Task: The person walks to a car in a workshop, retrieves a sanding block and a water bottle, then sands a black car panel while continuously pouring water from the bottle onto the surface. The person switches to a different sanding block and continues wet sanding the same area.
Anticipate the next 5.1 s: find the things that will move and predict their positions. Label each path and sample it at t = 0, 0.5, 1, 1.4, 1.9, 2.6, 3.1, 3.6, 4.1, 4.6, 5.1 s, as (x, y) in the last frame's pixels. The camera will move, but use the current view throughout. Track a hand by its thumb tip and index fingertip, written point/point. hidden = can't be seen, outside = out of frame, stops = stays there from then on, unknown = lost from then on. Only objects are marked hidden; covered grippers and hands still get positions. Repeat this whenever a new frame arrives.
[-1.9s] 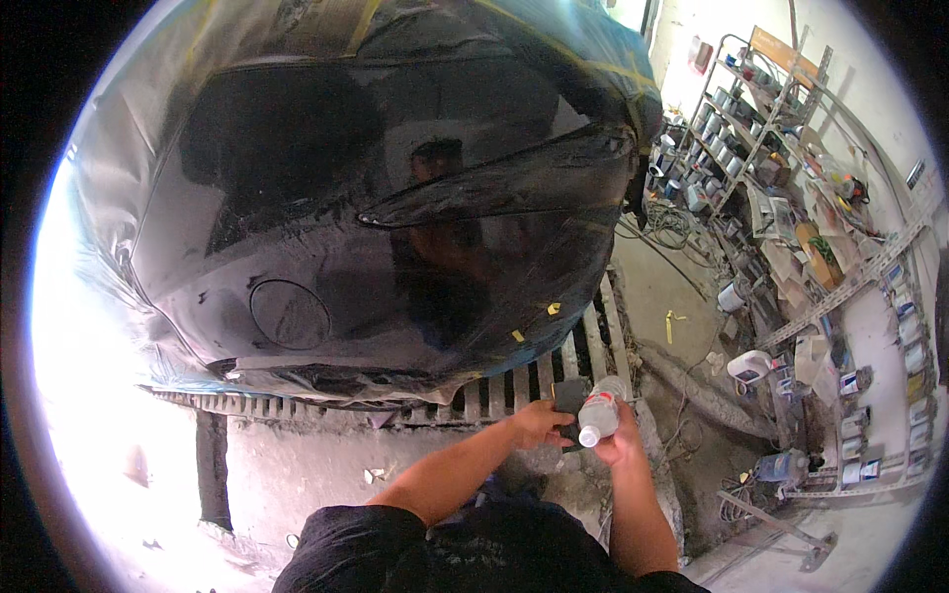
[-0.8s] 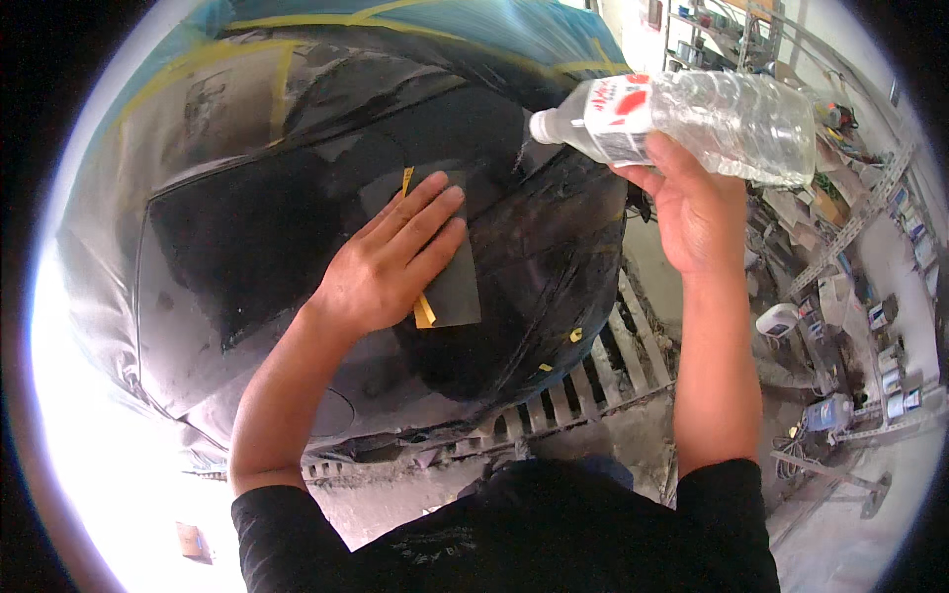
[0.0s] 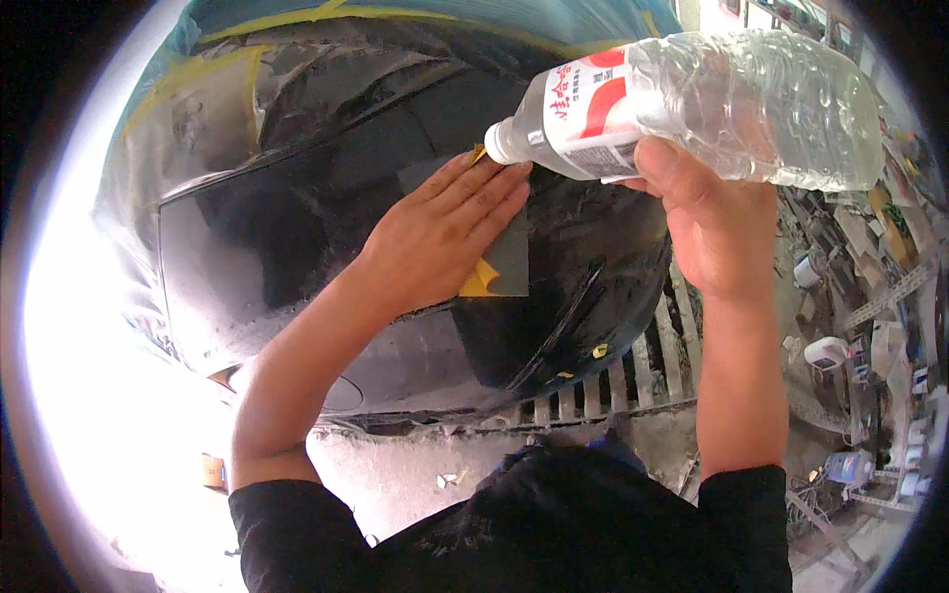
clear plastic water bottle with red and white label: (690, 108) (655, 112) (656, 113) (644, 119) hidden hidden (698, 126) (706, 125) (712, 120) (704, 118) (695, 119)
yellow sanding block wrapped in gray sandpaper: (488, 225) (465, 243) (414, 267) (404, 274) (413, 275) (417, 274) (471, 240) (518, 216) (466, 239) (483, 229) (539, 203)
left hand: (472, 245)/(508, 195) (453, 258)/(492, 206) (410, 274)/(448, 225) (415, 276)/(449, 224) (410, 281)/(445, 229) (420, 278)/(450, 226) (466, 256)/(497, 195) (496, 241)/(531, 176) (472, 248)/(500, 189) (483, 240)/(512, 176) (519, 230)/(535, 161)
right hand: (642, 143)/(658, 76) (604, 142)/(637, 71) (604, 147)/(650, 61) (593, 157)/(648, 62) unknown

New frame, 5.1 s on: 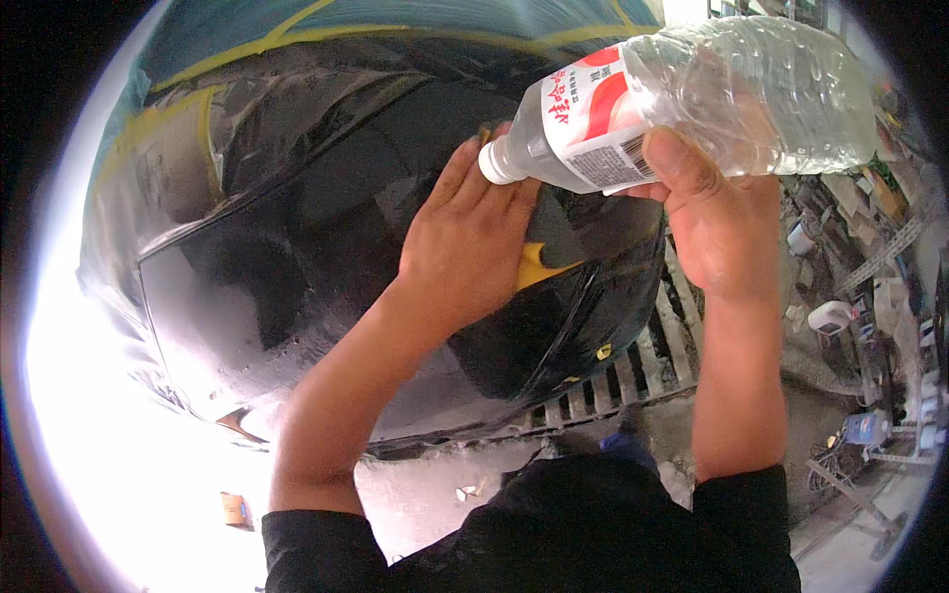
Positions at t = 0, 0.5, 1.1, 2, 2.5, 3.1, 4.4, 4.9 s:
clear plastic water bottle with red and white label: (685, 105) (654, 92) (629, 91) (628, 111) (628, 111) (614, 118) (649, 104) (662, 102)
yellow sanding block wrapped in gray sandpaper: (525, 211) (525, 221) (489, 253) (442, 285) (396, 316) (421, 297) (486, 247) (497, 237)
left hand: (508, 242)/(516, 167) (515, 241)/(517, 172) (493, 276)/(499, 201) (434, 305)/(451, 239) (405, 323)/(425, 264) (415, 312)/(439, 255) (466, 270)/(490, 200) (477, 261)/(500, 191)
right hand: (660, 133)/(674, 62) (619, 124)/(645, 41) (619, 114)/(629, 41) (629, 134)/(631, 66) (619, 142)/(624, 70) (606, 150)/(603, 79) (645, 124)/(645, 65) (655, 121)/(661, 64)

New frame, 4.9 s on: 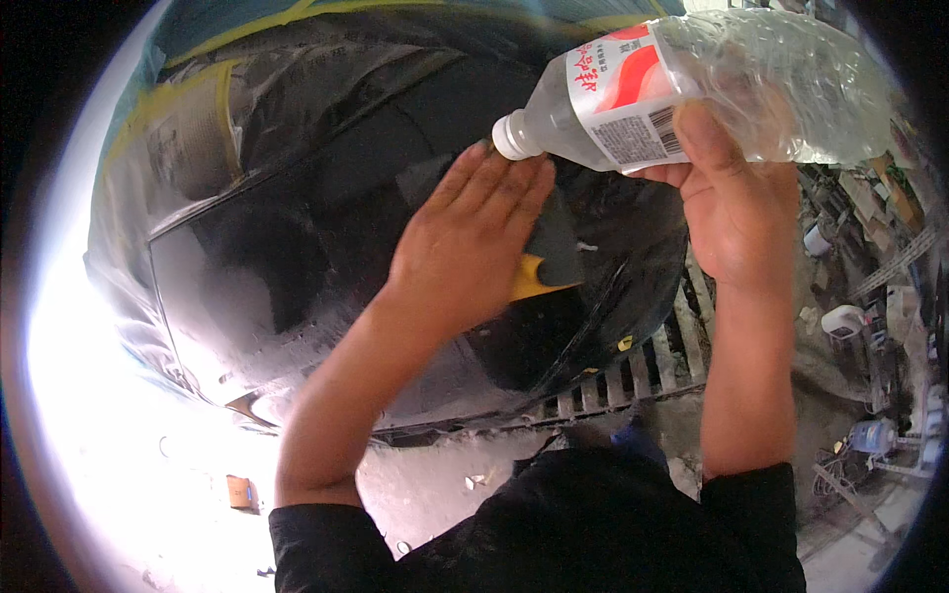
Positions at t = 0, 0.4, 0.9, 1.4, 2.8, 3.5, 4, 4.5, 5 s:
clear plastic water bottle with red and white label: (700, 93) (714, 95) (729, 96) (732, 99) (681, 89) (626, 107) (664, 94) (662, 95) (680, 95)
yellow sanding block wrapped in gray sandpaper: (525, 222) (544, 209) (510, 234) (464, 262) (521, 240) (485, 272) (513, 242) (529, 225) (530, 211)
left hand: (503, 247)/(529, 176) (519, 243)/(551, 166) (499, 254)/(530, 179) (478, 270)/(498, 199) (511, 262)/(514, 190) (479, 296)/(486, 225) (504, 270)/(513, 196) (513, 262)/(526, 185) (516, 243)/(535, 168)
right hand: (696, 111)/(697, 55) (702, 118)/(706, 66) (704, 118)/(705, 66) (693, 118)/(704, 61) (697, 110)/(686, 52) (624, 131)/(639, 48) (695, 112)/(670, 55) (674, 114)/(663, 52) (699, 111)/(679, 56)

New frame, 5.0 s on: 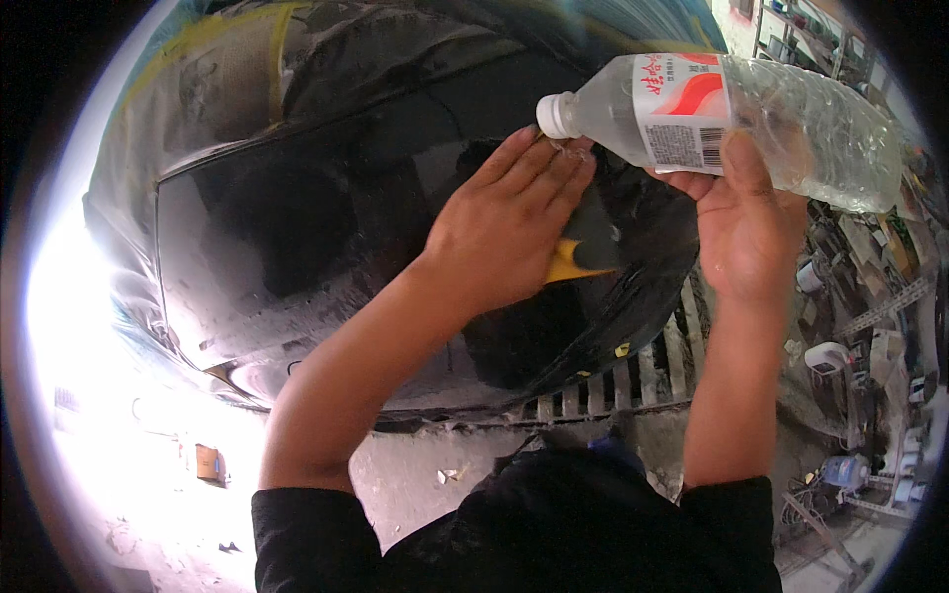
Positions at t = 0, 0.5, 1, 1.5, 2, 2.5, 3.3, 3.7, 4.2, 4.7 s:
clear plastic water bottle with red and white label: (728, 123) (749, 135) (758, 139) (776, 148) (768, 149) (753, 139) (738, 146) (744, 133) (743, 120) (732, 121)
yellow sanding block wrapped in gray sandpaper: (564, 206) (562, 209) (540, 219) (519, 226) (510, 230) (458, 263) (452, 277) (540, 237) (580, 183) (503, 219)
left hand: (544, 235)/(575, 166) (537, 239)/(585, 169) (516, 242)/(564, 177) (514, 248)/(561, 184) (509, 250)/(554, 185) (463, 281)/(495, 217) (461, 291)/(481, 223) (533, 266)/(554, 190) (574, 219)/(580, 148) (506, 245)/(514, 167)
right hand: (746, 141)/(730, 90) (760, 146)/(750, 102) (758, 151)/(756, 104) (773, 159)/(769, 113) (756, 157)/(773, 112) (742, 151)/(764, 103) (723, 161)/(758, 105) (754, 148)/(762, 96) (753, 139)/(765, 86) (742, 141)/(752, 86)

